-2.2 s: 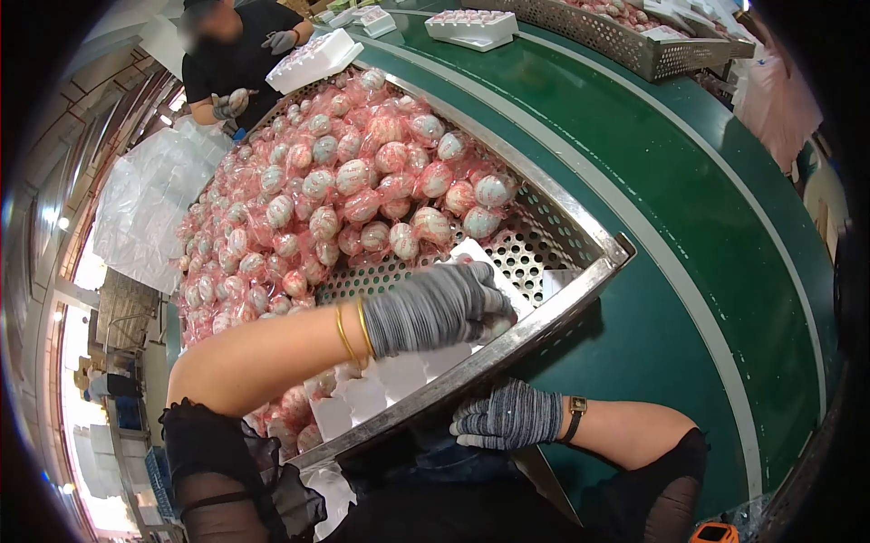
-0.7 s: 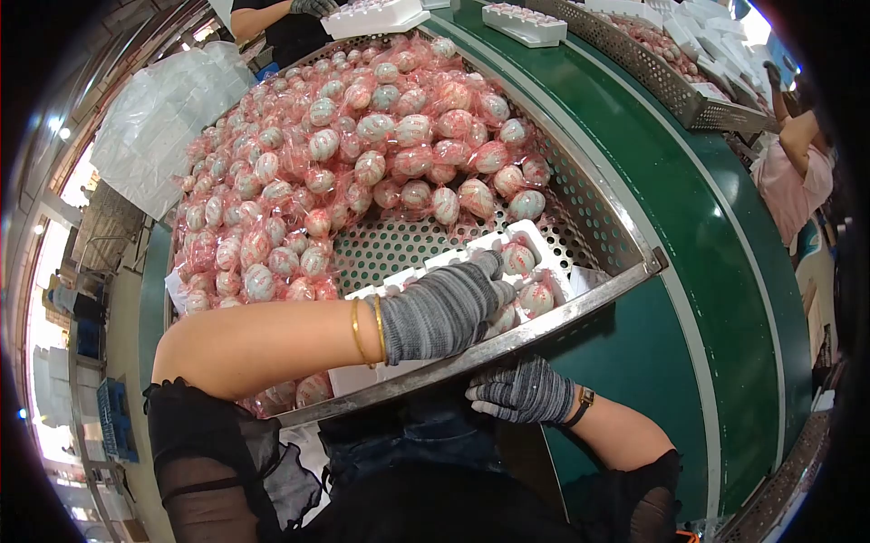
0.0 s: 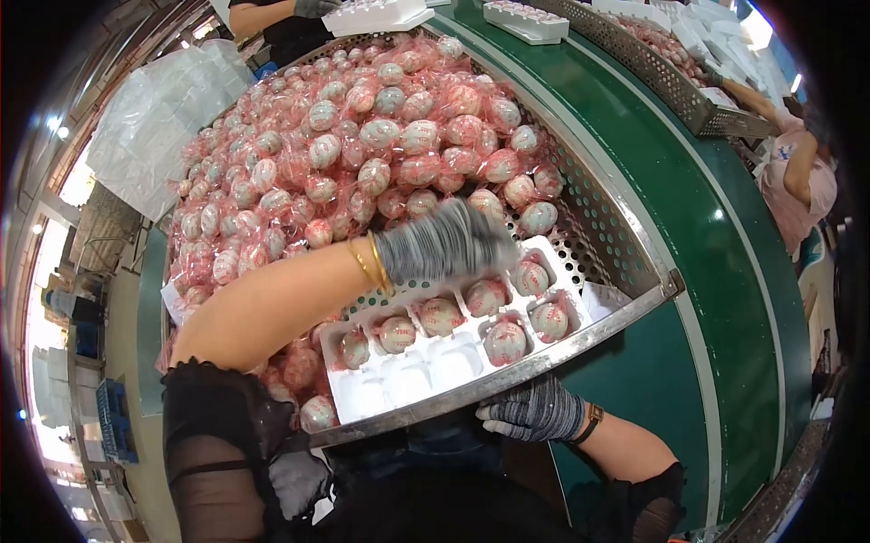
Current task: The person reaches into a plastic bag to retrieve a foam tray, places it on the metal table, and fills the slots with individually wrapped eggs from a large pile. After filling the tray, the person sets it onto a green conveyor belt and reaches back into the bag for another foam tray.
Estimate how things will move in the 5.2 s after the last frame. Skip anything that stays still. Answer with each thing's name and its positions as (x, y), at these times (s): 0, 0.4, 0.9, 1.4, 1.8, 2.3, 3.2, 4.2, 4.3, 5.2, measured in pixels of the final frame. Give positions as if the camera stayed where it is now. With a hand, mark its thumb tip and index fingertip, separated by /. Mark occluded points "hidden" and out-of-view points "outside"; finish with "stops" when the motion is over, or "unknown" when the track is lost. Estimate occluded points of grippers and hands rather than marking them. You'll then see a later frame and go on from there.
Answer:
wrapped egg: (485, 206) (490, 210) (433, 348) (461, 369) (467, 373) (459, 370) (435, 346) (445, 345) stops
wrapped egg: hidden hidden hidden hidden hidden hidden hidden (366, 341) (357, 360) (402, 370)
left hand: (502, 283)/(508, 270) (486, 236)/(487, 184) (441, 369)/(414, 331) (455, 368)/(467, 348) (447, 369)/(458, 351) (450, 366)/(448, 356) (442, 336)/(448, 319) (376, 362)/(387, 312) (379, 377)/(385, 327) (396, 375)/(415, 353)
right hand: (489, 427)/(485, 415) (490, 422)/(486, 409) (488, 425)/(484, 413) (491, 425)/(485, 414) (490, 426)/(484, 414) (540, 361)/(542, 330) (501, 218)/(509, 212) (493, 233)/(517, 217) (495, 233)/(520, 217) (495, 235)/(512, 233)

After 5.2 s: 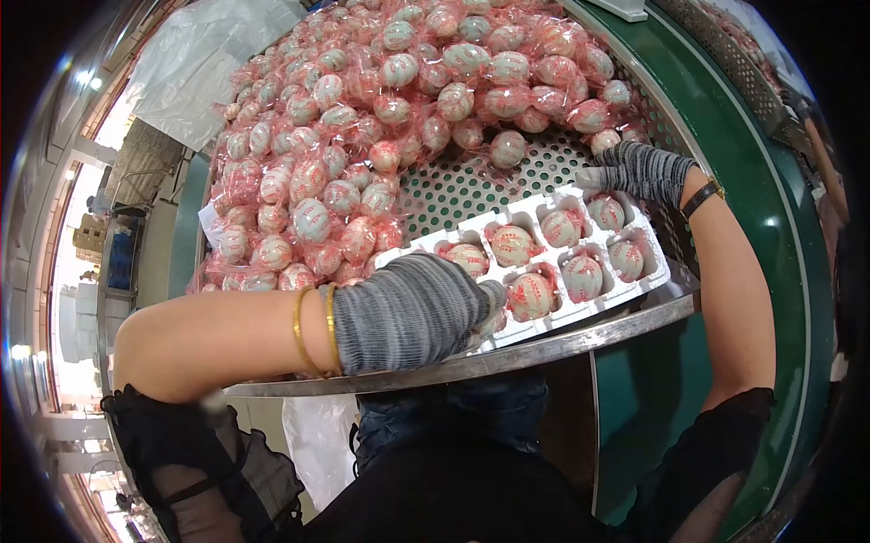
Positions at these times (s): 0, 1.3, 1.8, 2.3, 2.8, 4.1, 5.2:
white foam egg tray: (521, 271) (527, 272) (547, 270) (544, 262) (552, 262) hidden (551, 251)
wrapped egg: (487, 315) (474, 302) (474, 302) (483, 294) (339, 267) (275, 328) hidden
left hand: (471, 321)/(494, 298) (382, 189)/(379, 166) (438, 227)/(434, 203) (472, 283)/(476, 275) (312, 278)/(309, 251) (281, 327)/(276, 323) (312, 244)/(321, 201)
right hand: (585, 184)/(599, 186) (586, 181)/(593, 180) (610, 195)/(613, 178) (608, 195)/(611, 182) (611, 201)/(616, 183) (504, 218)/(513, 189) (529, 231)/(551, 205)

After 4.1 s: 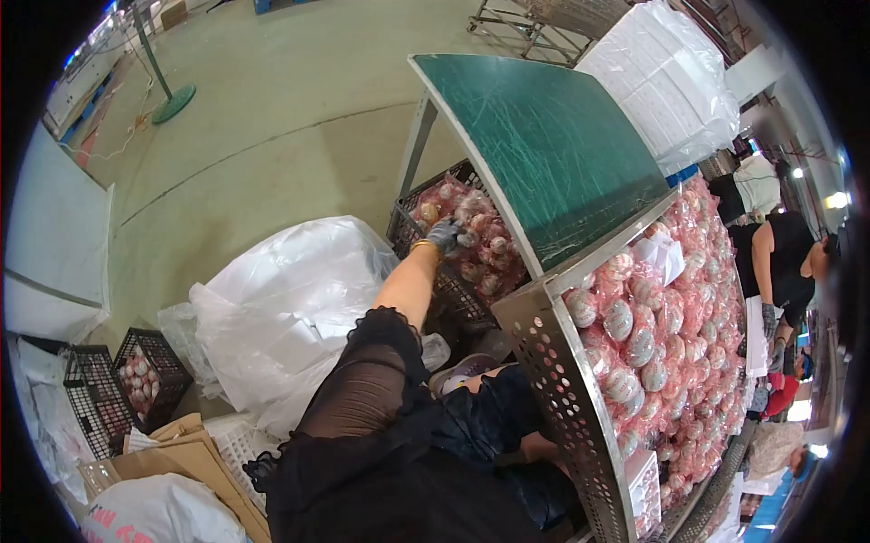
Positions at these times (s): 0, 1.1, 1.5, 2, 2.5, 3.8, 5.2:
wrapped egg: hidden hidden (680, 405) (700, 479) (663, 493) (652, 489) (654, 485)
left hand: (464, 238)/(464, 228) (674, 418)/(689, 413) (666, 403)/(683, 398) (677, 490)/(704, 466) (649, 501)/(665, 481) (648, 486)/(646, 482) (679, 414)/(690, 400)
right hand: (668, 496)/(672, 488) (654, 500)/(655, 495) (670, 490)/(662, 480) (664, 487)/(659, 482) (665, 486)/(657, 482) (659, 485)/(656, 481) (662, 487)/(664, 475)

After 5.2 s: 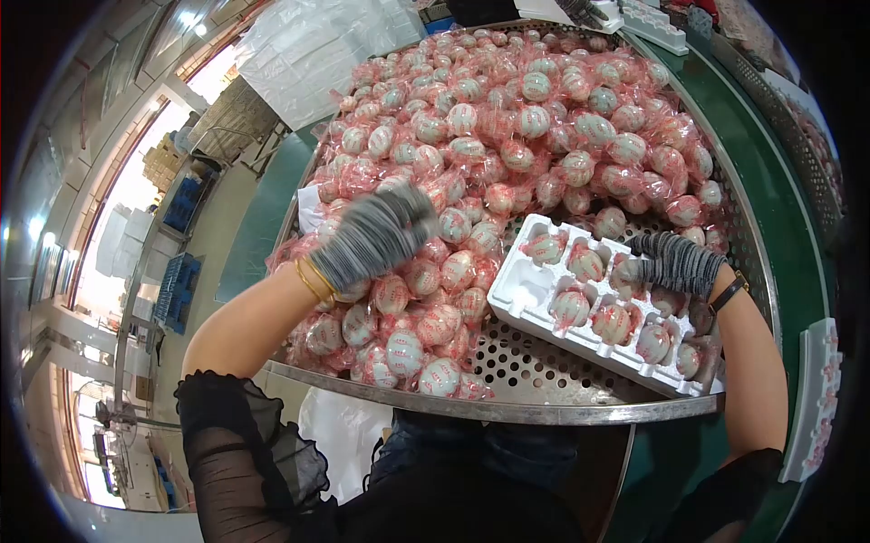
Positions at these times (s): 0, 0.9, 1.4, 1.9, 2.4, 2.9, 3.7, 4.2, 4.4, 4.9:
white foam egg tray: (614, 301) (614, 302) (614, 304) (616, 305) (620, 303) (620, 306) (823, 397) hidden hidden hidden
wrapped egg: hidden (520, 273) (532, 286) (530, 290) (528, 283) (528, 283) (528, 283) hidden hidden hidden
left hand: (431, 247)/(428, 218) (519, 282)/(517, 248) (533, 294)/(532, 253) (523, 292)/(527, 275) (527, 269)/(521, 217) (533, 259)/(540, 235) (573, 208)/(647, 89) (405, 445)/(457, 412) (322, 444)/(363, 413) (204, 340)/(216, 316)
right hand: (624, 272)/(628, 249) (625, 272)/(627, 259) (620, 272)/(629, 263) (619, 270)/(633, 269) (704, 323)/(722, 331) (715, 309)/(685, 329) unknown

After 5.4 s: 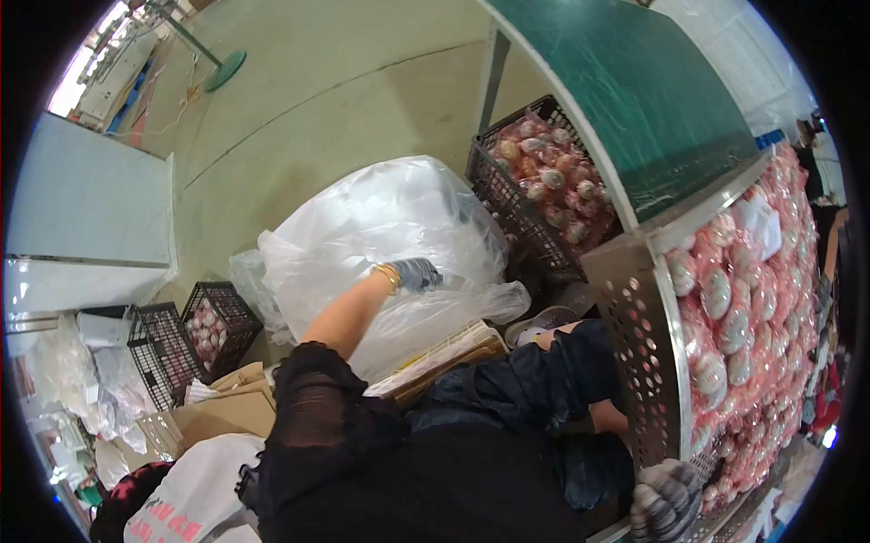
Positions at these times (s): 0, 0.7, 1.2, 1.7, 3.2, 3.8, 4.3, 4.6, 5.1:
large clear plastic bag: (387, 265) (373, 258) (389, 285) (370, 284) (387, 298) (450, 340) (423, 305) (415, 295) (410, 282)
left hand: (445, 288)/(435, 287) (445, 334)/(456, 325) (438, 348)/(444, 322) (427, 353)/(436, 331) (459, 391)/(477, 379) (462, 430)/(517, 391) (439, 389)/(449, 374) (405, 403)/(414, 392) (395, 321)/(400, 315)
right hand: (641, 505)/(643, 489) (469, 346)/(452, 308) (471, 370)/(468, 356) (464, 361)/(468, 337) (532, 387)/(525, 376) (545, 353)/(539, 336) (540, 375)/(535, 359) (539, 359)/(538, 344) (530, 336)/(530, 329)

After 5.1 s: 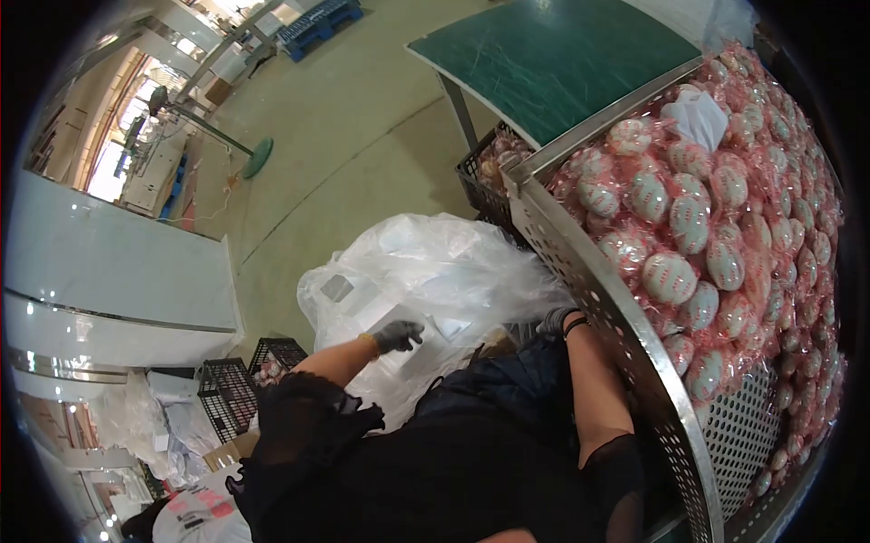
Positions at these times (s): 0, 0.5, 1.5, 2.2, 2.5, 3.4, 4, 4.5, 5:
white foam egg tray: hidden (444, 286) (450, 278) (270, 71) (813, 402) (749, 499) hidden (728, 477) (721, 478)
left hand: (416, 335)/(422, 331) (430, 258)/(435, 256) (422, 267)/(427, 279) (292, 157)/(318, 148) (817, 285)/(802, 258) (753, 467)/(772, 425) unknown
right hand: (540, 328)/(543, 323) (567, 280)/(564, 281) (538, 285)/(535, 288) (573, 487)/(570, 469) unknown

